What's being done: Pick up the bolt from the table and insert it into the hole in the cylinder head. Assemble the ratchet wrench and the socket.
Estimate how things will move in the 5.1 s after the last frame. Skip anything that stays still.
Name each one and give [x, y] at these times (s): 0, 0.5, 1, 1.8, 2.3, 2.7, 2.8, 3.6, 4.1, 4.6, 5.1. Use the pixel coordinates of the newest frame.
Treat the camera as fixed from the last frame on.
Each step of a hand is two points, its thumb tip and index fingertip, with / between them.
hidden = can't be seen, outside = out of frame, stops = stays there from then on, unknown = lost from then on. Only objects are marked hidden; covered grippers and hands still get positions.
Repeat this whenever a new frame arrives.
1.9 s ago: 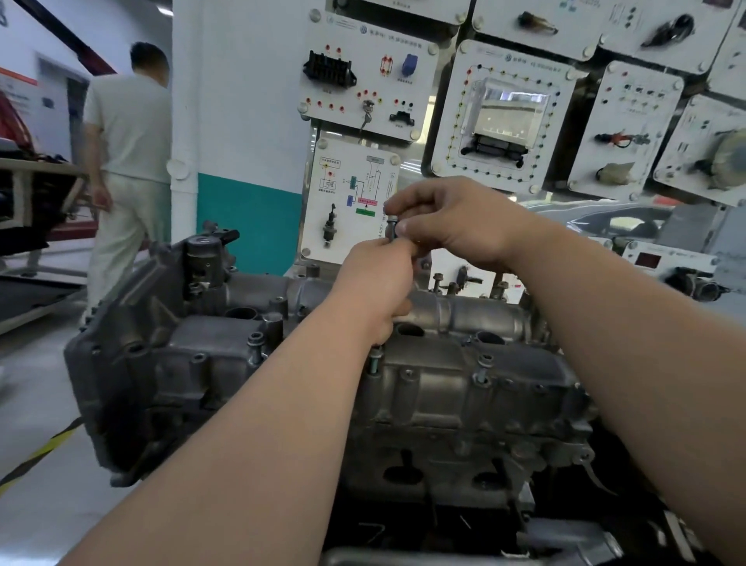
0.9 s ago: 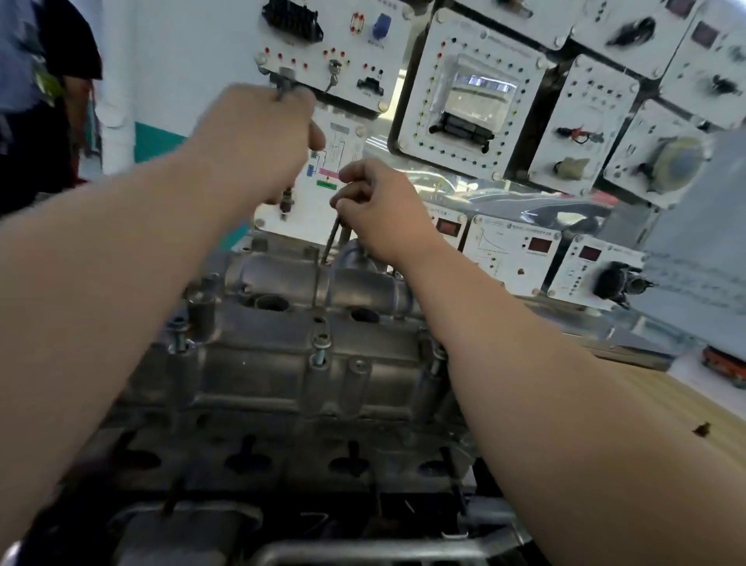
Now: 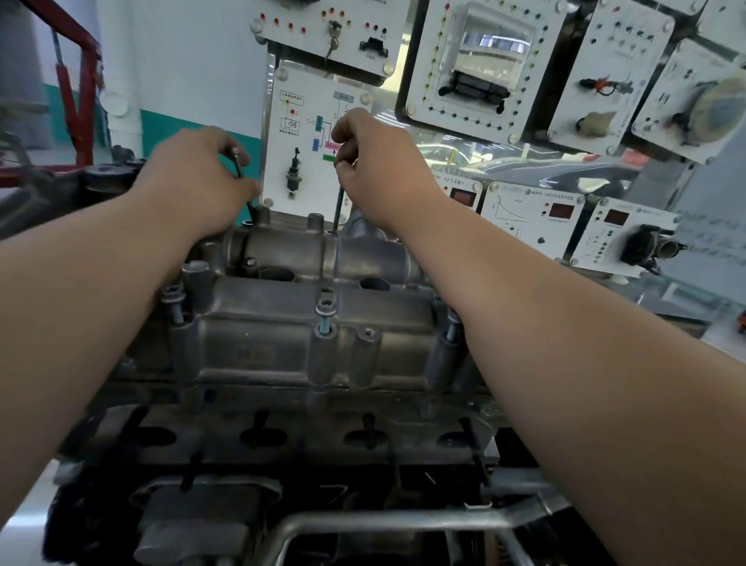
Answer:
long steel bolt: [338, 208] [335, 212] [334, 224] [333, 229] [328, 228] hidden hidden hidden hidden hidden hidden
long steel bolt: [244, 187] [243, 185] [245, 198] [249, 218] [250, 217] [251, 215] [249, 215] hidden hidden hidden hidden
left hand: [258, 176]/[244, 158] [251, 177]/[252, 155] [270, 168]/[257, 201] [260, 189]/[254, 184] [255, 188]/[260, 186] [256, 188]/[263, 185] [254, 188]/[263, 185] outside outside outside outside
right hand: [351, 158]/[334, 134] [344, 160]/[326, 139] [342, 195]/[320, 182] [333, 203]/[318, 191] [331, 204]/[318, 194] [331, 207]/[316, 193] [336, 206]/[314, 193] outside outside outside outside

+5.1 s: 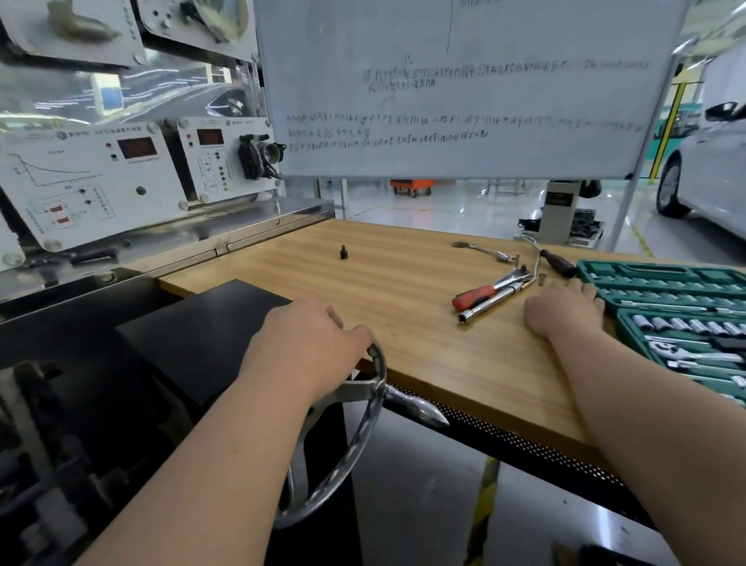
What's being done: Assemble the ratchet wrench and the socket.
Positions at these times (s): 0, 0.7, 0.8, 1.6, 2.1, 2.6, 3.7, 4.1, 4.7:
left hand: [367, 325]/[347, 333] [368, 324]/[346, 339] [366, 323]/[345, 337] [361, 322]/[340, 334] [110, 335]/[202, 361] unknown
right hand: [536, 302]/[562, 287] [515, 283]/[531, 272] [522, 285]/[536, 271] [504, 312]/[511, 321] [40, 216]/[72, 369] unknown

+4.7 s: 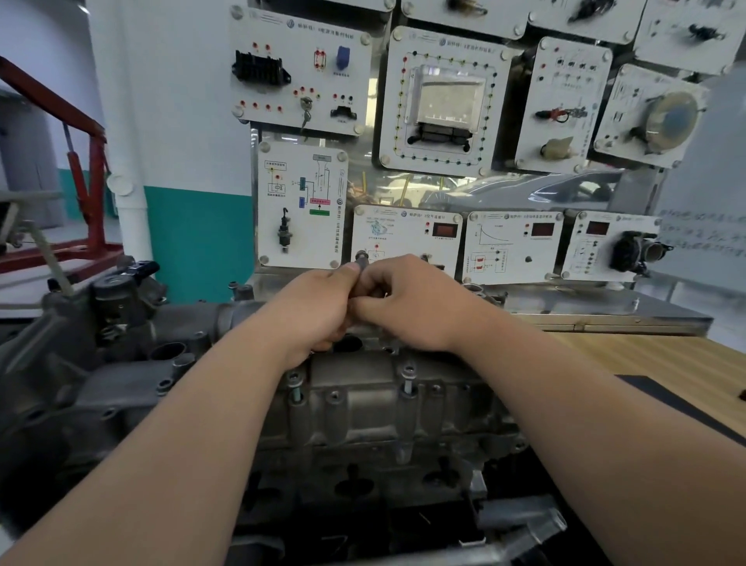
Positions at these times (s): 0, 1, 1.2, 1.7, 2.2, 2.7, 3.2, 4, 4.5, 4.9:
steel bolt: [361, 264] [390, 342] [390, 346] hidden hidden hidden hidden hidden hidden hidden
steel bolt: hidden [328, 300] [339, 309] [322, 327] [303, 347] [303, 347] [303, 347] [303, 347] hidden hidden
left hand: [354, 261]/[358, 297] [330, 288]/[338, 288] [340, 290]/[346, 281] [325, 325]/[307, 318] [312, 302]/[289, 328] [219, 311]/[208, 324] [213, 346]/[196, 346] [256, 300]/[261, 298] outside unknown
right hand: [348, 303]/[356, 311] [383, 320]/[388, 319] [384, 324]/[388, 325] [374, 317]/[395, 330] [375, 314]/[389, 325] [379, 313]/[394, 328] [374, 317]/[388, 331] [386, 305]/[396, 306] outside unknown

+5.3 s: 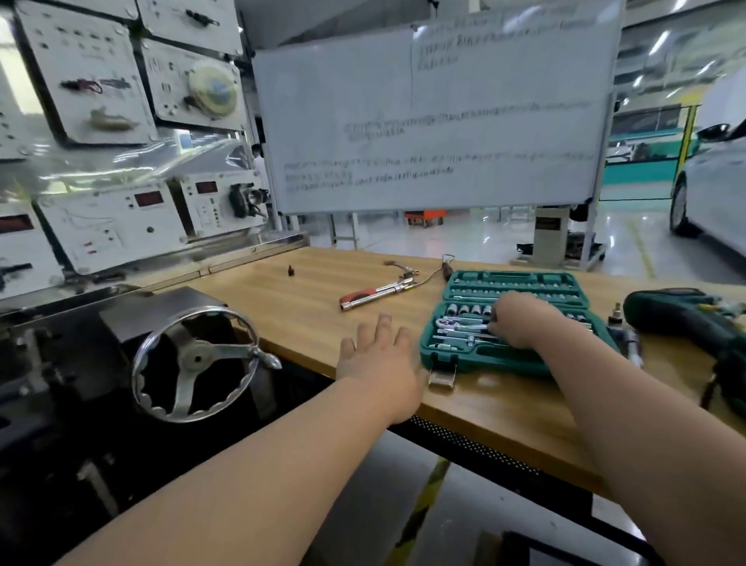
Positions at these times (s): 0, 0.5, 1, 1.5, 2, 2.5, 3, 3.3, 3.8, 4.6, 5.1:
ratchet wrench with green-gray handle: [476, 326] [488, 314] [429, 335] [410, 348] [391, 360] [398, 357] stops
left hand: [421, 364]/[406, 320] [464, 303]/[443, 289] [414, 299]/[425, 304] [437, 326]/[417, 326] [424, 329]/[415, 343] [399, 309]/[401, 321] stops
right hand: [494, 323]/[506, 329] [483, 316]/[498, 317] [498, 254]/[496, 264] [547, 303]/[534, 308] [521, 280]/[530, 284] [471, 284]/[478, 288] [473, 289]/[478, 293] [482, 285]/[483, 291] [468, 285]/[478, 285] [475, 272]/[477, 279] [584, 283]/[578, 289]

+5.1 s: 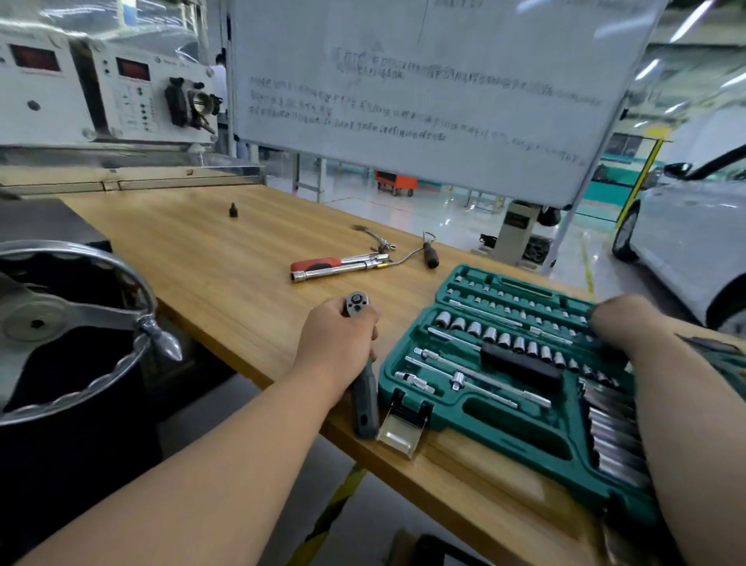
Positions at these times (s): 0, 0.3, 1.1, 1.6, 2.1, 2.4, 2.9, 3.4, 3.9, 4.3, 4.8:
ratchet wrench with green-gray handle: [362, 366] [359, 364] [360, 363] [359, 362] [334, 378] [178, 559] hidden hidden hidden outside outside
small chrome bit socket: hidden hidden hidden [539, 315] [448, 283] [273, 340] [54, 510] hidden hidden outside [219, 353]
small chrome socket: hidden hidden hidden hidden hidden hidden hidden hidden [159, 554] [286, 438] [364, 367]
left hand: [373, 301]/[377, 314] [373, 301]/[375, 311] [374, 300]/[374, 308] [372, 300]/[372, 309] [368, 303]/[363, 311] [276, 372]/[302, 398] outside unknown
right hand: [602, 307]/[589, 312] [571, 306]/[565, 308] [542, 301]/[536, 311] [539, 306]/[557, 320] [444, 253]/[439, 268] [261, 296]/[265, 329] unknown

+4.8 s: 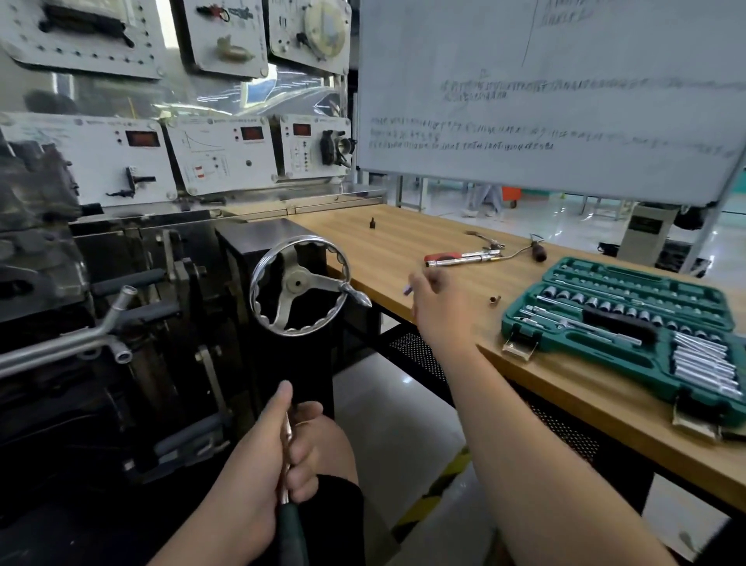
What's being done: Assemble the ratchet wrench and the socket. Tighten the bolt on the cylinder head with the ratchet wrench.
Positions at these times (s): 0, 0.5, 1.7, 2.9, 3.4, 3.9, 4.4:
ratchet wrench with green-gray handle: [287, 496] [296, 493] outside [70, 110] [57, 113] [43, 107] [31, 103]
small chrome bit socket: [409, 289] [324, 381] [43, 414] hidden outside outside outside
left hand: [292, 382]/[330, 416] [300, 394]/[328, 407] outside/[70, 379] outside/[9, 91] outside/[1, 122] outside outside
right hand: [413, 271]/[407, 280] [332, 373]/[315, 381] [67, 392]/[6, 420] [69, 106]/[54, 105] [16, 88]/[9, 86] outside outside

